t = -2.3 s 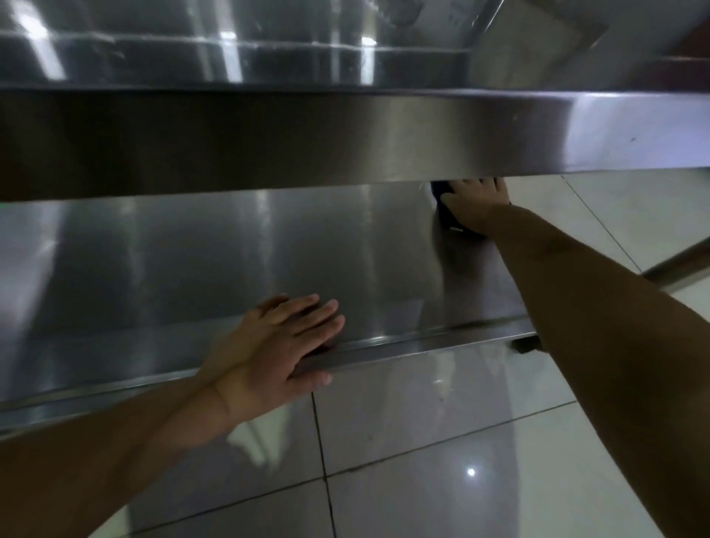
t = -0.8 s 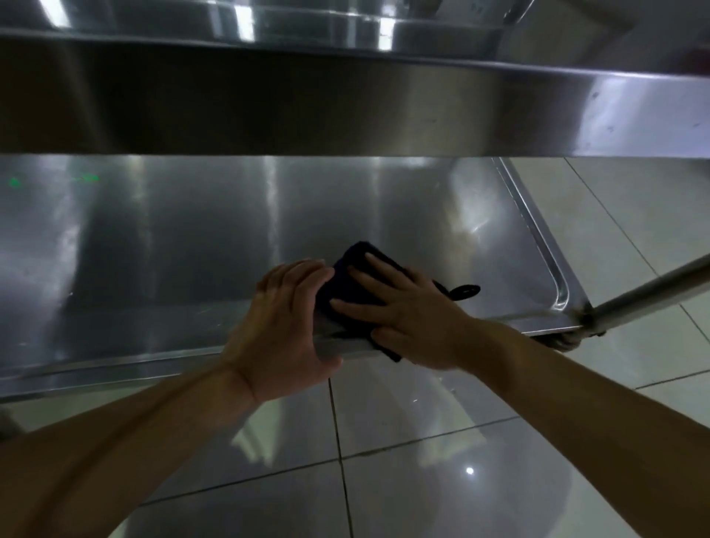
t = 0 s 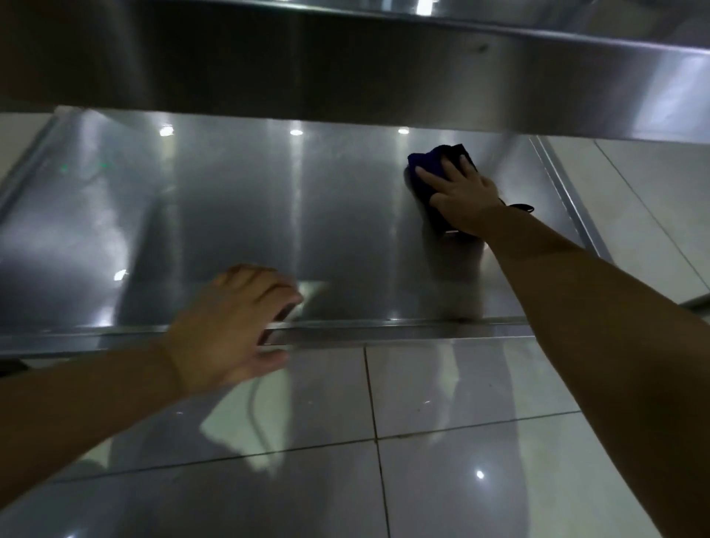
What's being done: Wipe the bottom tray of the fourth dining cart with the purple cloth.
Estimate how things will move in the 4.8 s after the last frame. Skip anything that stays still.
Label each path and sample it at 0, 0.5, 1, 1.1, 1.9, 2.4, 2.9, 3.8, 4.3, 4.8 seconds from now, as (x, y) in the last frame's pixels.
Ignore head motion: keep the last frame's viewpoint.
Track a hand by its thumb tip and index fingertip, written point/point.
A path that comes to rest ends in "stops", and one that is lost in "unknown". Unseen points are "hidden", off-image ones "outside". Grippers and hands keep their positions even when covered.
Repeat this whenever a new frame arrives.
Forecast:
purple cloth: (439, 183) (301, 278) (348, 177) (348, 177) (212, 217) (190, 218) (106, 236) (10, 274) (94, 173) outside
left hand: (288, 358)/(295, 297) (225, 354)/(228, 333) (211, 329)/(216, 327) (211, 330)/(216, 318) (38, 328)/(64, 318) (31, 335)/(53, 331) outside outside outside outside
right hand: (432, 199)/(416, 170) (314, 307)/(275, 280) (352, 196)/(334, 169) (348, 192)/(329, 162) (227, 234)/(197, 204) (198, 241)/(166, 206) (121, 257)/(93, 234) (40, 294)/outside (91, 192)/(71, 160) outside

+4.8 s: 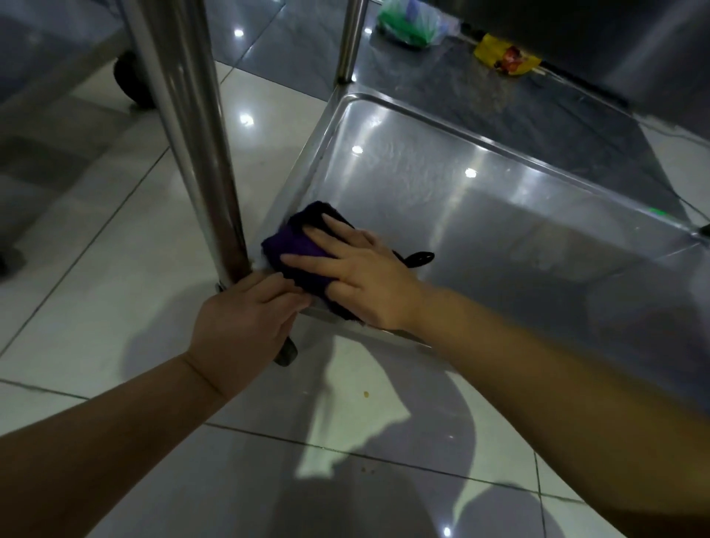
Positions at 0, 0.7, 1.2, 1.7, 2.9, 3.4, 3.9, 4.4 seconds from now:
purple cloth: (309, 251) (340, 183) (308, 276) (382, 317) outside outside outside hidden
left hand: (299, 299)/(304, 298) (286, 307)/(306, 303) (249, 341)/(257, 332) (325, 362)/(337, 349) (689, 441)/(680, 435) (691, 436)/(691, 427) outside unknown
right hand: (327, 281)/(284, 252) (332, 197)/(317, 161) (287, 306)/(274, 248) (391, 364)/(376, 301) outside outside outside unknown

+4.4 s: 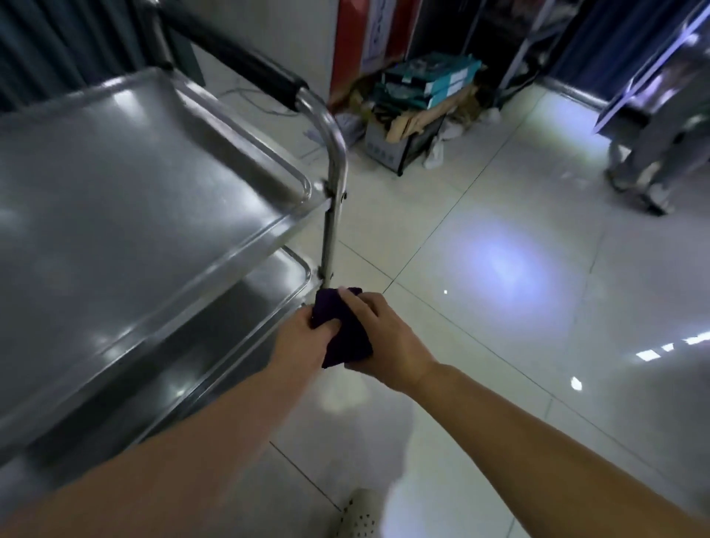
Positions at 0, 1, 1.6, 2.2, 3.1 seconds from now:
purple cloth: (342, 326) (439, 81) outside outside (284, 59)
left hand: (334, 321)/(340, 313) (424, 84)/(425, 30) outside outside (254, 36)/(245, 37)
right hand: (341, 365)/(339, 288) (464, 58)/(484, 27) outside outside (286, 32)/(268, 28)

